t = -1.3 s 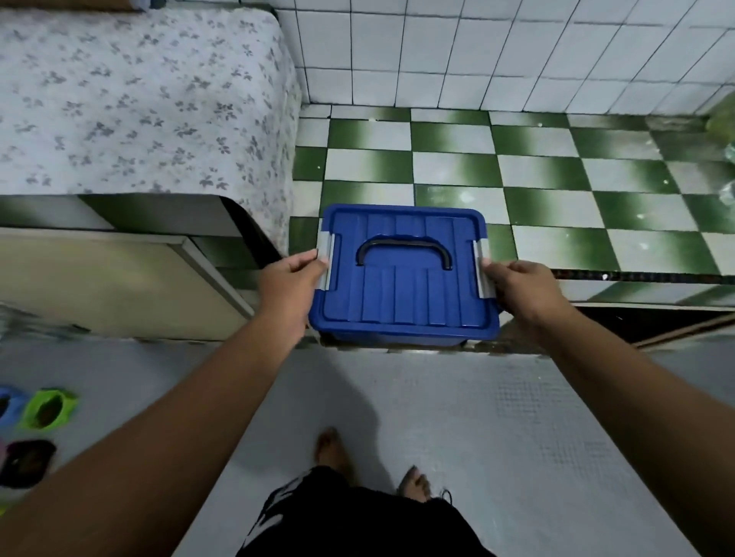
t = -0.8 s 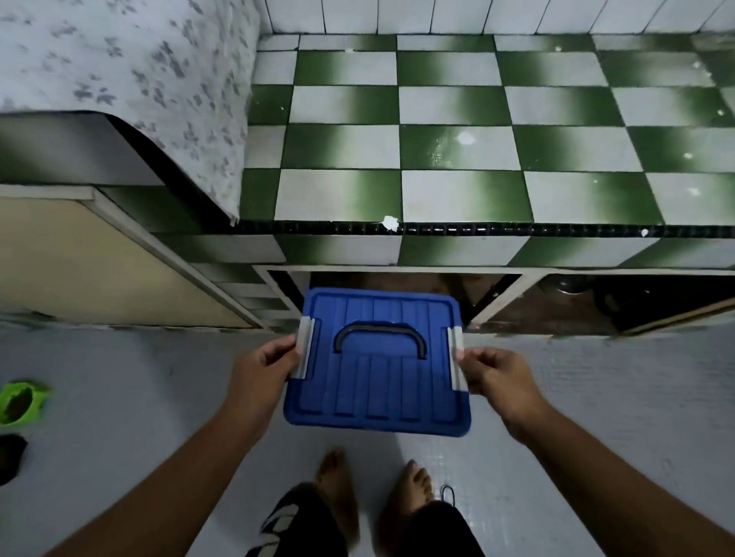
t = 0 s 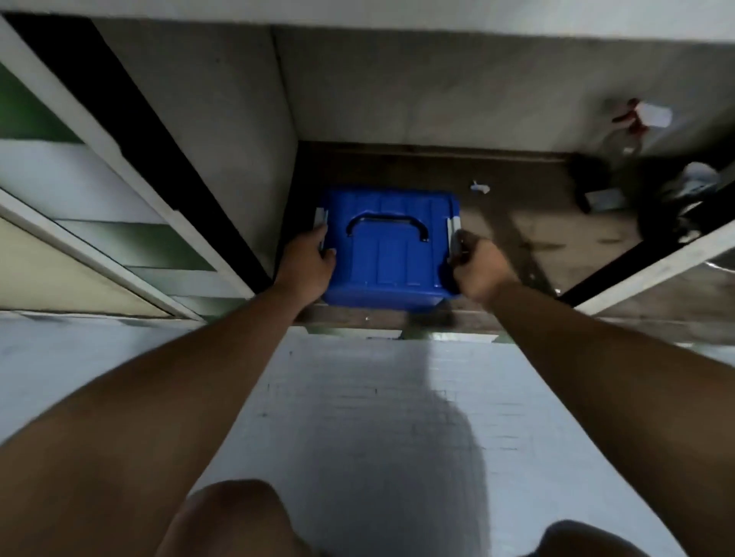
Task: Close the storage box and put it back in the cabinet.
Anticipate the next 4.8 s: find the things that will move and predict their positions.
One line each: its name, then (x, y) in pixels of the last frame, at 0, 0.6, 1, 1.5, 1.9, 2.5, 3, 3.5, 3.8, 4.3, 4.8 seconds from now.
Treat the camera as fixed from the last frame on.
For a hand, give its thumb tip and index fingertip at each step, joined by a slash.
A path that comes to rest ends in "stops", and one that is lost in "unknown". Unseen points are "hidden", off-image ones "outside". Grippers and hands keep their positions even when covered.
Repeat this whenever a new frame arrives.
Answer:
blue plastic storage box with black handle: (387, 247) (383, 241) (384, 233) (420, 246) stops
left hand: (332, 252)/(328, 224) (344, 249)/(325, 223) (377, 241)/(357, 205) (418, 212)/(371, 150) unknown
right hand: (461, 274)/(447, 255) (447, 260)/(444, 230) (431, 226)/(448, 185) (619, 172)/(551, 149) unknown

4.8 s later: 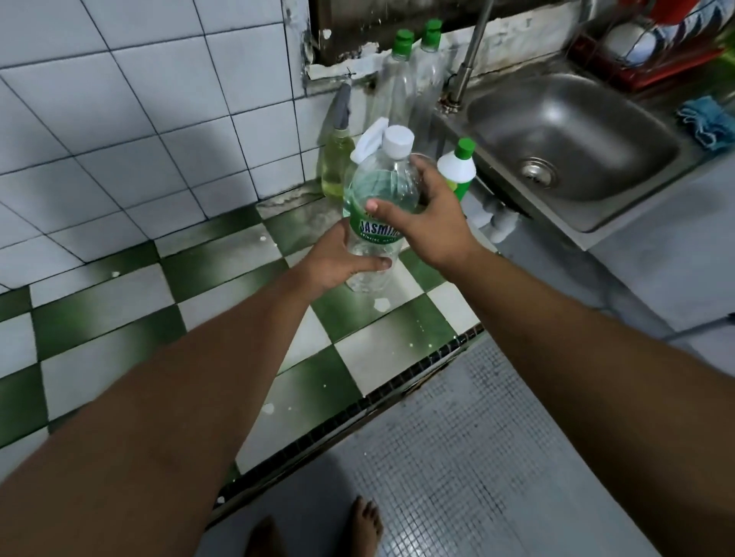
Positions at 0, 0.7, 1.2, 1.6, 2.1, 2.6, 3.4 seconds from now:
clear bottle with green label and white cap: (378, 212) (283, 341) outside outside outside (186, 489) (192, 487)
left hand: (393, 267)/(376, 229) (313, 414)/(302, 363) outside outside outside (206, 509)/(189, 487) (207, 508)/(189, 488)
right hand: (365, 204)/(400, 165) (242, 390)/(285, 295) outside outside outside (167, 526)/(176, 485) (180, 517)/(200, 461)

